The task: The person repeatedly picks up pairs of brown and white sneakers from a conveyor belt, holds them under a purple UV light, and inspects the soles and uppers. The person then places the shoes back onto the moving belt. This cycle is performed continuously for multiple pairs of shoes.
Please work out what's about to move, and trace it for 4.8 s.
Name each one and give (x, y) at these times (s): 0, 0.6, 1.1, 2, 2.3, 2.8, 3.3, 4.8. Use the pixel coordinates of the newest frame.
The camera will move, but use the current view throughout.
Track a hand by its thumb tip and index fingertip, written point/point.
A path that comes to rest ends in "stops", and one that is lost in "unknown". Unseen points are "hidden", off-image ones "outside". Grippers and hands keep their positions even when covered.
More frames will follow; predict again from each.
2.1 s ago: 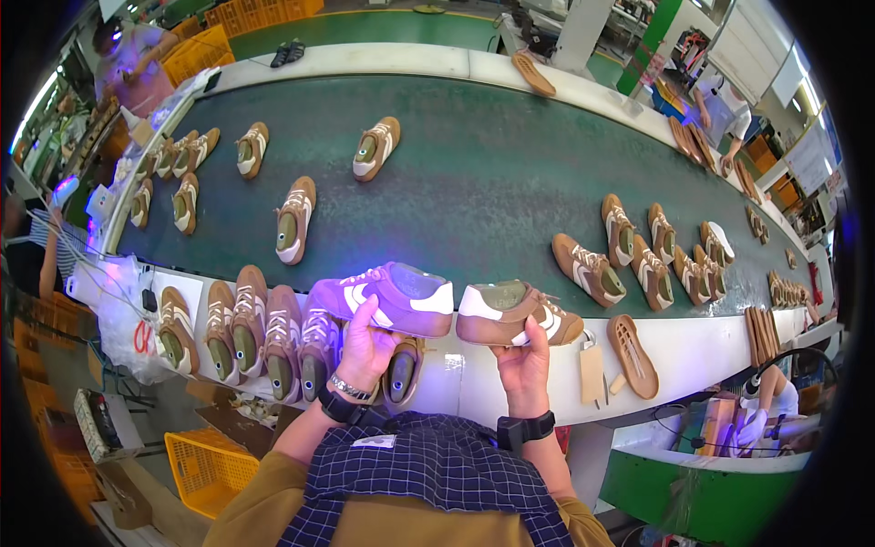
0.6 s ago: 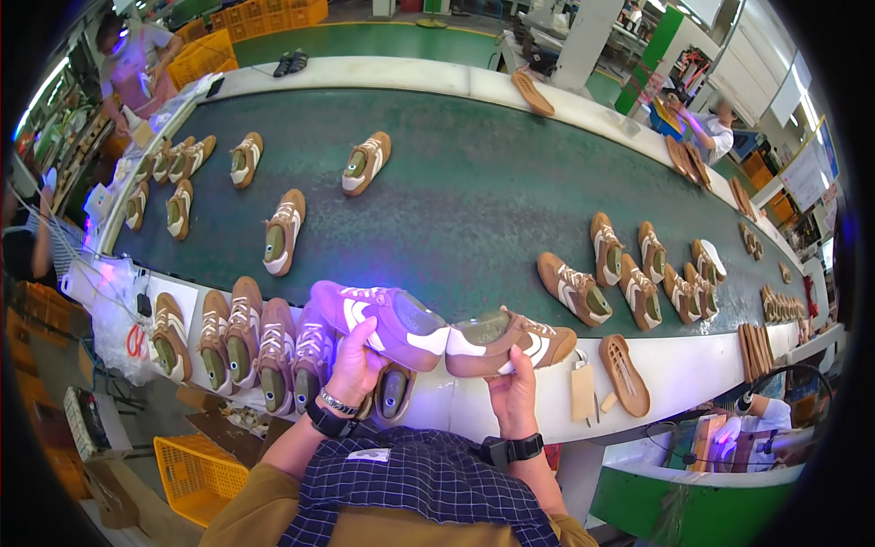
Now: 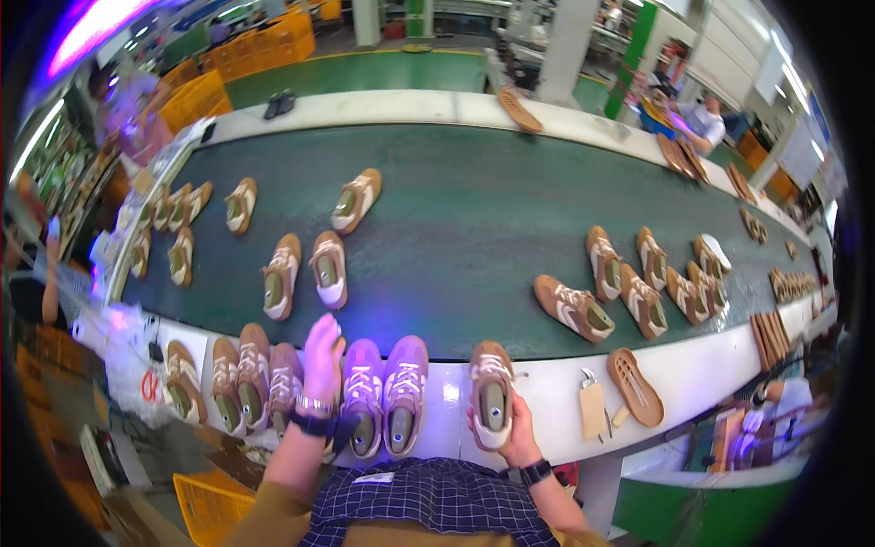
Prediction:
brown and white sneaker: (492, 394) (428, 209) stops
brown and white sneaker: (573, 308) (573, 308) (566, 305) (464, 363) (471, 367) (467, 384) (421, 390) (428, 375)
brown and white sneaker: (603, 263) (603, 263) (603, 263) (599, 260) (579, 293) (556, 350) (493, 380) (506, 386)
left hand: (332, 329)/(330, 317) (373, 387)/(377, 378) (432, 370)/(438, 364) (434, 382)/(451, 369) (441, 388)/(458, 369) (429, 398)/(468, 381) (389, 396)/(425, 382) (404, 381)/(429, 362)
right hand: (512, 390)/(484, 384) (474, 278)/(486, 267) (571, 329)/(581, 316) (592, 281)/(607, 269) (583, 308)/(580, 302) (585, 391)/(541, 345) (505, 440)/(513, 356) (530, 394)/(501, 368)

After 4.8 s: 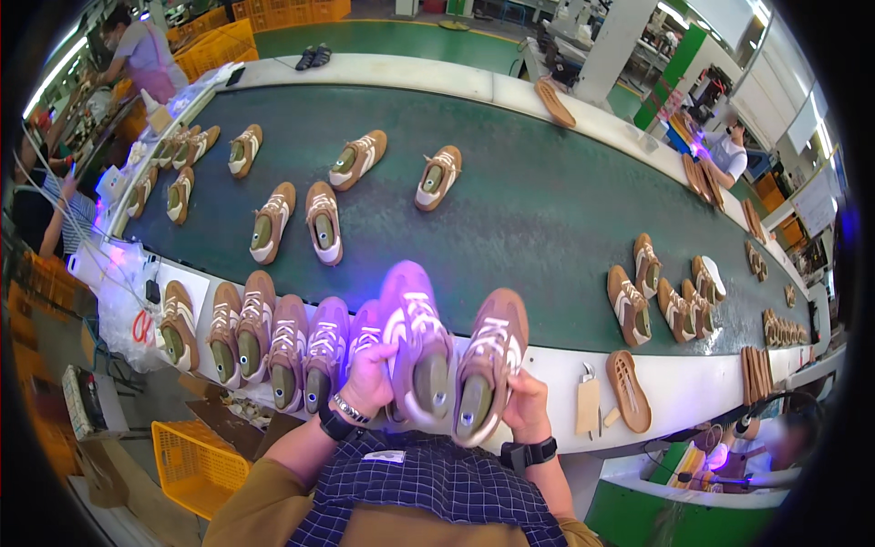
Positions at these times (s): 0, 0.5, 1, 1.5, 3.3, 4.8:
brown and white sneaker: (417, 342) (396, 321) (397, 325) (397, 328) (367, 223) (367, 223)
brown and white sneaker: (489, 365) (520, 345) (519, 343) (523, 347) (499, 184) (499, 184)
brown and white sneaker: (628, 305) (628, 305) (628, 305) (628, 305) (628, 305) (482, 352)
brown and white sneaker: (645, 265) (645, 265) (645, 265) (645, 265) (645, 265) (616, 283)
left hand: (393, 344)/(419, 328) (389, 325)/(395, 310) (394, 328)/(399, 313) (397, 330)/(403, 317) (400, 326)/(405, 317) (499, 339)/(511, 334)
right hand: (512, 378)/(488, 347) (533, 352)/(532, 332) (529, 348)/(527, 332) (529, 350)/(528, 334) (553, 252)/(559, 245) (610, 299)/(613, 294)

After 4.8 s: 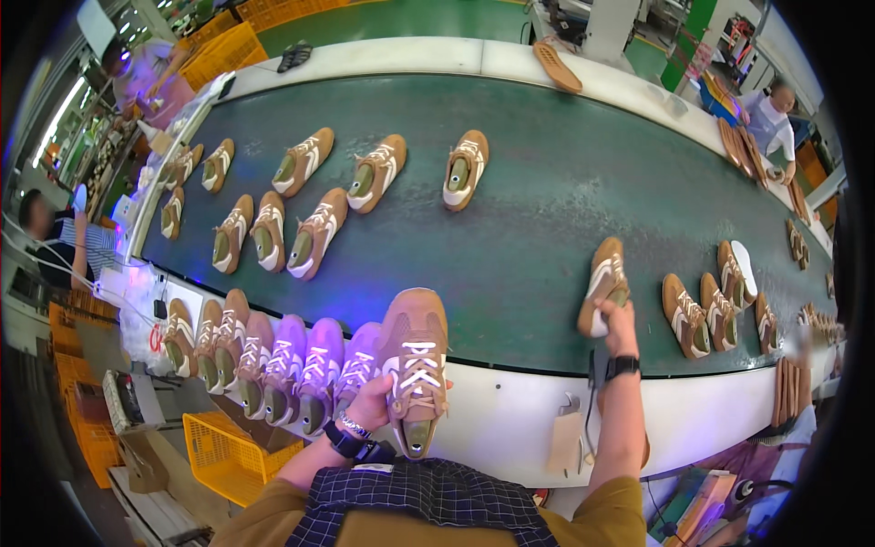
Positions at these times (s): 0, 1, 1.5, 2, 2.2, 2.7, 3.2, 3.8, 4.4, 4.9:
brown and white sneaker: (416, 369) (370, 373) (362, 381) (330, 346) (330, 347) (335, 348) (334, 348) (329, 352) (404, 410) (426, 432)
brown and white sneaker: (603, 286) (425, 402) (429, 400) (476, 381) (476, 380) (474, 380) (476, 380) (485, 385) (498, 419) (539, 436)
brown and white sneaker: (341, 407) (341, 407) (341, 407) (341, 407) (341, 407) (341, 407) (341, 407) (341, 407) (341, 407) (388, 385)
left hand: (385, 374)/(433, 358) (333, 378)/(369, 374) (322, 373)/(363, 369) (317, 344)/(333, 325) (321, 344)/(336, 328) (330, 345)/(343, 328) (334, 344)/(347, 329) (337, 349)/(348, 335) (397, 408)/(419, 411) (414, 334)/(409, 327)
right hand: (599, 303)/(608, 293) (435, 421)/(418, 393) (437, 410)/(420, 388) (464, 403)/(474, 369) (466, 399)/(473, 370) (465, 397)/(470, 370) (469, 397)/(472, 372) (472, 399)/(476, 374) (512, 425)/(484, 409) (557, 446)/(526, 431)

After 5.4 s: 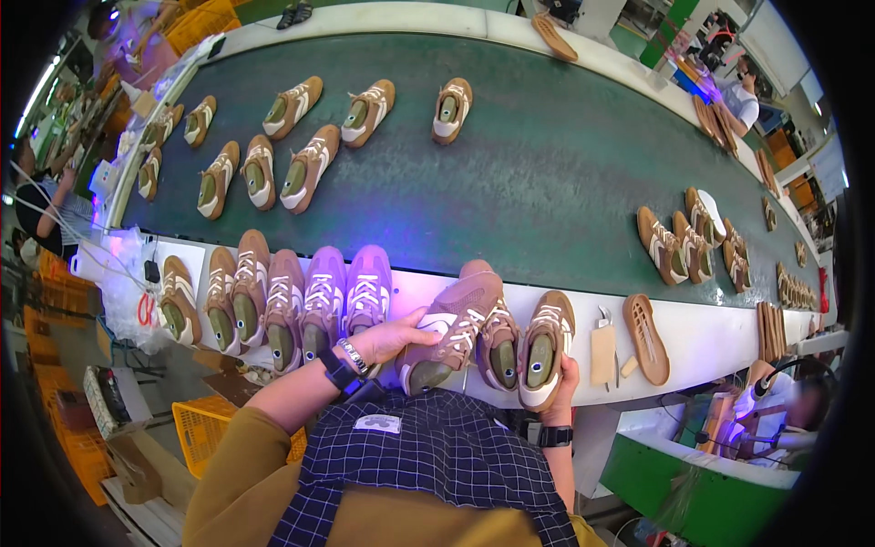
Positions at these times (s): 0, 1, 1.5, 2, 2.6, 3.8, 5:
brown and white sneaker: (545, 350) (507, 323) (521, 317) (543, 300) (542, 300) (539, 310) (521, 123)
brown and white sneaker: (448, 332) (443, 314) (439, 304) (405, 274) (405, 271) (377, 182) (422, 141)
left hand: (443, 336)/(452, 312) (435, 293)/(455, 294) (424, 285)/(450, 281) (400, 268)/(411, 256) (402, 266)/(411, 256) (350, 173)/(373, 172) (454, 290)/(459, 290)
right hand: (568, 354)/(539, 343) (525, 355)/(502, 317) (543, 331)/(518, 308) (556, 310)/(544, 290) (547, 310)/(539, 291) (566, 319)/(538, 301) (648, 246)/(660, 242)

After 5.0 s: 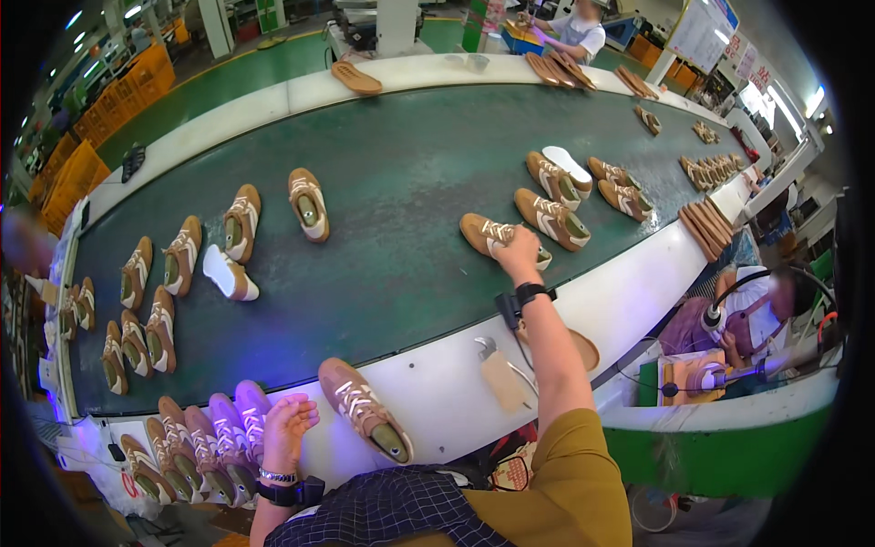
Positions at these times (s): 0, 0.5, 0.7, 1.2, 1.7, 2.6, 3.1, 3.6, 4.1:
brown and white sneaker: (500, 241) (488, 237) (443, 252) (292, 379) (318, 408) (313, 405) (319, 400) (321, 396) (271, 456)
brown and white sneaker: (551, 219) (551, 219) (551, 219) (543, 220) (502, 240) (439, 370) stops
brown and white sneaker: (552, 181) (552, 181) (552, 181) (552, 181) (552, 181) (542, 184) (534, 193) (483, 274) (372, 397)
left hand: (294, 404)/(302, 399) (342, 359)/(346, 349) (376, 336)/(375, 321) (263, 394)/(285, 382) (290, 419)/(307, 410) (286, 419)/(303, 409) (295, 415)/(309, 403) (305, 402)/(341, 382) (285, 435)/(331, 399)
right hand: (496, 248)/(510, 235) (484, 259)/(487, 253) (445, 297)/(429, 289) (552, 232)/(566, 214) (509, 256)/(516, 249) (545, 196)/(568, 198) (526, 194)/(550, 194) (503, 282)/(491, 265) (427, 421)/(389, 356)

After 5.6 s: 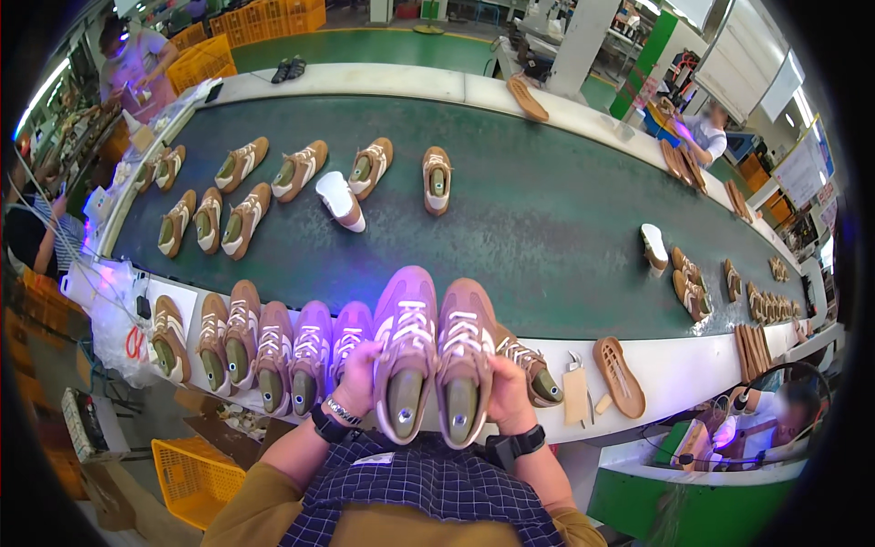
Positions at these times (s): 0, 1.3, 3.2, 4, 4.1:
brown and white sneaker: (403, 353) (382, 317) (387, 320) (401, 334) (401, 337)
brown and white sneaker: (465, 361) (511, 332) (527, 330) (605, 386) (595, 390)
left hand: (379, 342)/(412, 334) (376, 314)/(385, 301) (383, 323)/(386, 309) (385, 328)/(398, 309) (386, 330)/(400, 311)
right hand: (492, 355)/(463, 340) (527, 337)/(521, 326) (533, 336)/(533, 321) (619, 375)/(615, 368) (608, 385)/(609, 380)

